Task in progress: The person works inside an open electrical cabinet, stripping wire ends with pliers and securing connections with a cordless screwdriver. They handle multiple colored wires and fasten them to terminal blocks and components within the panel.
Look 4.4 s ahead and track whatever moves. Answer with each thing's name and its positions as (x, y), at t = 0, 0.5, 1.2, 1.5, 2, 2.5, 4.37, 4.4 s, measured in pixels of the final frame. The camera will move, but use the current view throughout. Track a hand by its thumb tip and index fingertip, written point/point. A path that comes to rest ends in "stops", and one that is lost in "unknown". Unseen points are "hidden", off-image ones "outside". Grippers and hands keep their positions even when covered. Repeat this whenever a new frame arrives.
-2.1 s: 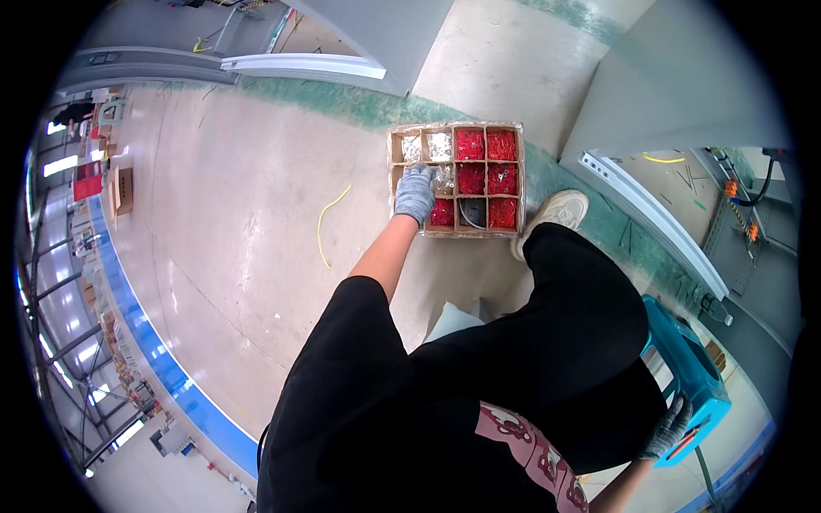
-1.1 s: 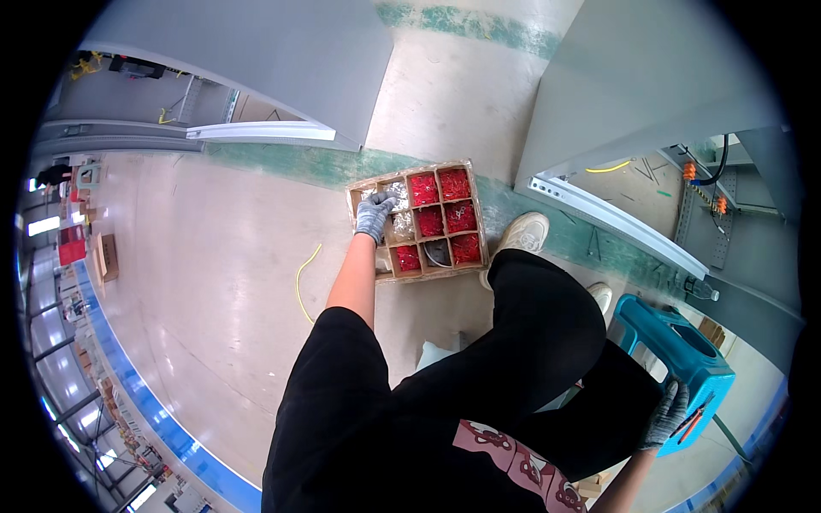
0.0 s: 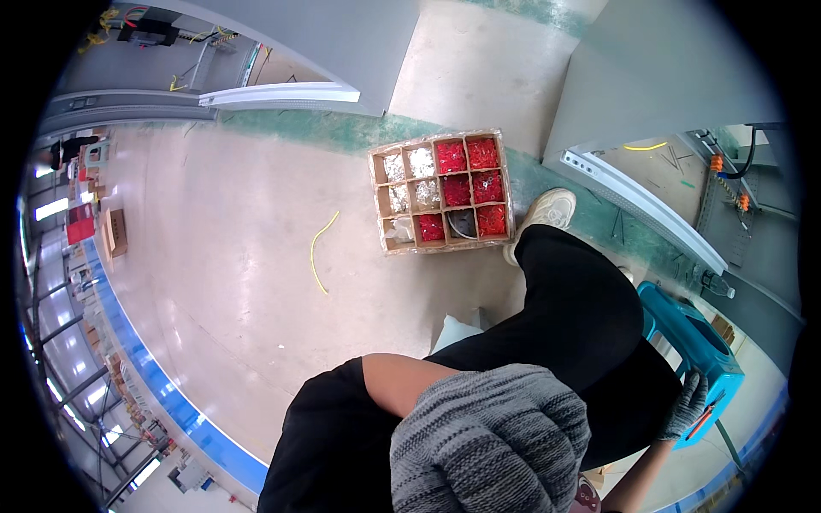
left hand: outside (414, 176)/(417, 168) (424, 181)/(420, 182) (402, 171)/(399, 164) (395, 155)/(397, 155) (417, 163)/(415, 155) (689, 139)/(689, 133) (687, 140)/(687, 135)
right hand: (694, 378)/(696, 370) (693, 380)/(692, 374) (690, 384)/(688, 382) (691, 375)/(691, 371) (691, 378)/(690, 373) (689, 383)/(689, 373) (717, 154)/(714, 150) (715, 153)/(712, 149)

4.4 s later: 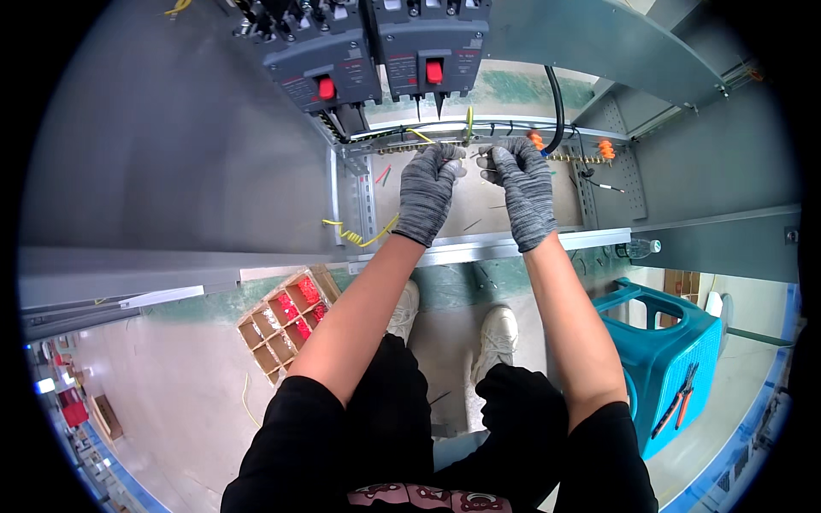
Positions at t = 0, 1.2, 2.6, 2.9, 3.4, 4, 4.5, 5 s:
left hand: (459, 164)/(460, 156) (461, 167)/(458, 158) (423, 150)/(429, 130) (411, 139)/(412, 118) (411, 127)/(418, 109) (392, 121)/(397, 98) (388, 123)/(390, 102) (388, 126)/(390, 105)
right hand: (498, 150)/(492, 149) (489, 152)/(485, 151) (451, 152)/(446, 147) (567, 299)/(580, 272) (507, 461)/(507, 460) (487, 448)/(485, 446) (511, 438)/(506, 441) (508, 457)/(513, 460)

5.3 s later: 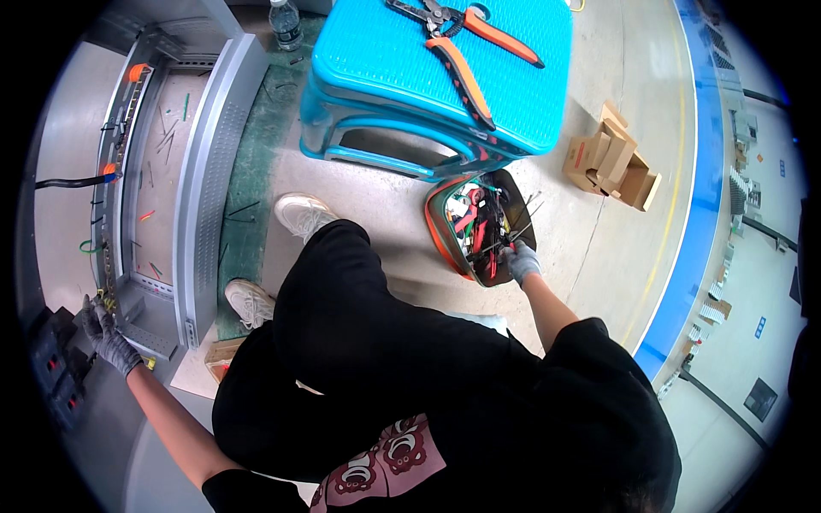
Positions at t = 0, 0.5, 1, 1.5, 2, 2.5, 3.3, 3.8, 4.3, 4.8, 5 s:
black crimping pliers with red grips: (511, 241) (512, 213) (559, 371) (533, 425) (373, 447) (310, 447) (106, 284) (104, 289) (109, 276) (117, 266) (120, 263)
left hand: (97, 305)/(87, 297) (96, 302)/(86, 293) (101, 290)/(93, 281) (104, 294)/(95, 287) (102, 293)/(94, 288) (100, 276)/(89, 273) (116, 281)/(104, 277) (117, 280)/(106, 274) stops
right hand: (508, 250)/(515, 242) (499, 234)/(504, 226) (557, 360)/(546, 350) (563, 429)/(534, 409) (464, 443)/(409, 406) (405, 459)/(375, 410) (162, 240)/(122, 216) (161, 248)/(122, 222) (154, 223)/(133, 216) (164, 222)/(146, 212) (169, 223)/(152, 212)

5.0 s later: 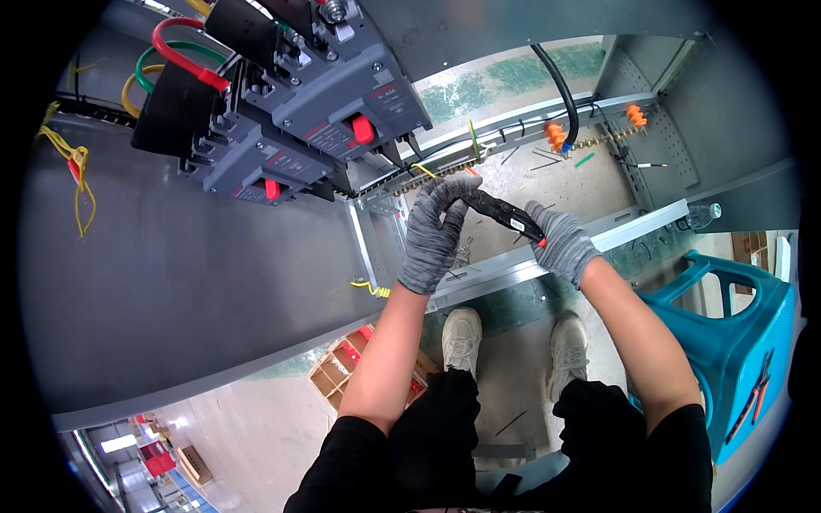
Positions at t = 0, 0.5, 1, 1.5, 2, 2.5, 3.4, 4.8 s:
black crimping pliers with red grips: (504, 213) (504, 200) (503, 205) (498, 205) (501, 204) (499, 220) (595, 227) (680, 158)
left hand: (461, 202)/(471, 184) (462, 196)/(471, 177) (462, 200)/(469, 183) (459, 200)/(467, 184) (454, 198)/(464, 182) (458, 209)/(461, 179) (434, 217)/(433, 188) (624, 175)/(624, 169)
right hand: (541, 243)/(532, 210) (546, 214)/(528, 165) (542, 216)/(528, 184) (541, 227)/(528, 177) (542, 222)/(532, 190) (530, 245)/(525, 215) (592, 262)/(589, 259) (651, 182)/(649, 174)

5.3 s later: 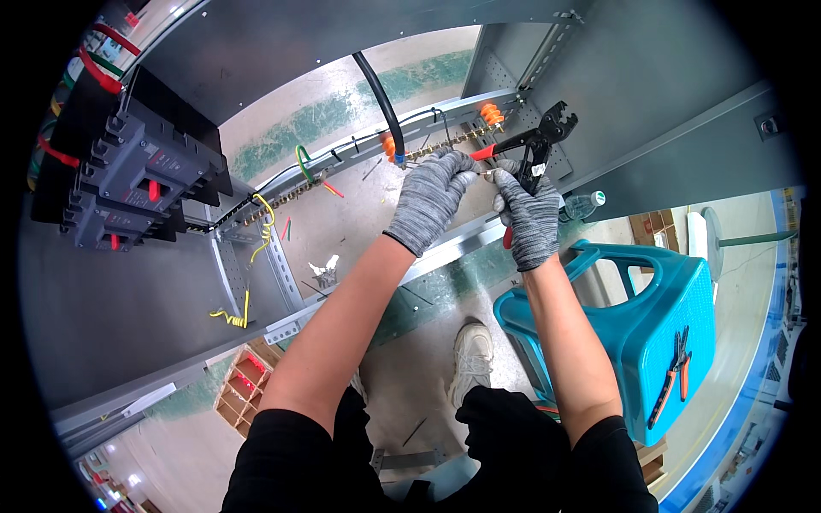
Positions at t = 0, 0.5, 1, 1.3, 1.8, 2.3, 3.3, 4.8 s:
black crimping pliers with red grips: (538, 146) (529, 144) (537, 144) (529, 141) (534, 130) (514, 240) (471, 324) (473, 173)
thin black wire with white sleeve: (481, 173) (484, 174) (490, 170) (483, 163) (470, 151) (456, 138) (452, 126) (440, 140)
left hand: (467, 175)/(468, 169) (472, 176)/(472, 169) (470, 175)/(477, 168) (467, 174)/(473, 163) (477, 174)/(489, 148) (456, 156)/(462, 129) (439, 138)/(445, 110) (433, 150)/(461, 132)
right hand: (500, 174)/(499, 166) (497, 176)/(497, 169) (500, 173)/(498, 172) (495, 172)/(495, 172) (488, 162)/(497, 156) (501, 263)/(501, 263) (476, 349)/(474, 322) (491, 210)/(509, 175)

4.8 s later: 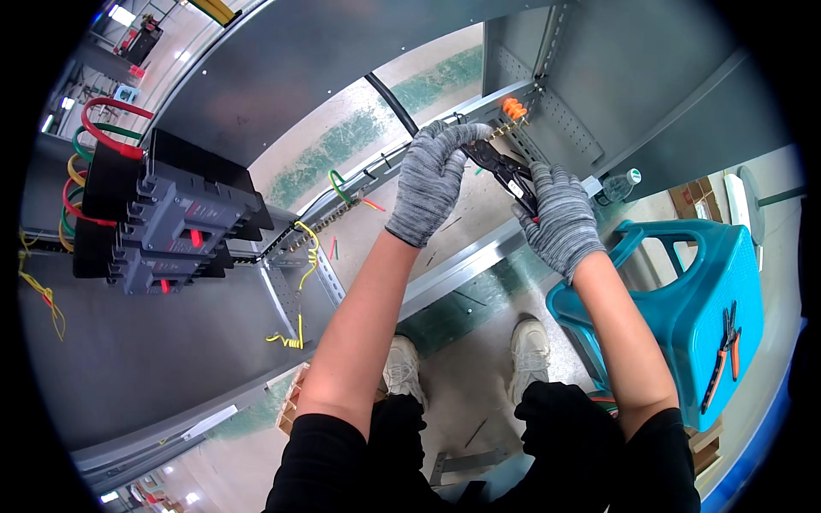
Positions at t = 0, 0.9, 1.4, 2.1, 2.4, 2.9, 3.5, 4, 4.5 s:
black crimping pliers with red grips: (504, 172) (517, 166) (513, 166) (519, 165) (519, 165) (520, 166) (511, 170) (499, 184) (603, 424)
left hand: (459, 155)/(483, 134) (497, 144)/(504, 131) (491, 149)/(505, 134) (496, 147)/(507, 134) (494, 147)/(507, 132) (495, 150)/(508, 133) (490, 153)/(500, 129) (467, 157)/(478, 133) (369, 377)/(369, 339)
right hand: (527, 206)/(540, 168) (537, 194)/(545, 144) (540, 193)/(541, 156) (546, 195)/(546, 150) (545, 194)/(545, 146) (547, 190)/(546, 160) (523, 200)/(536, 169) (527, 226)/(531, 197) (601, 446)/(603, 438)

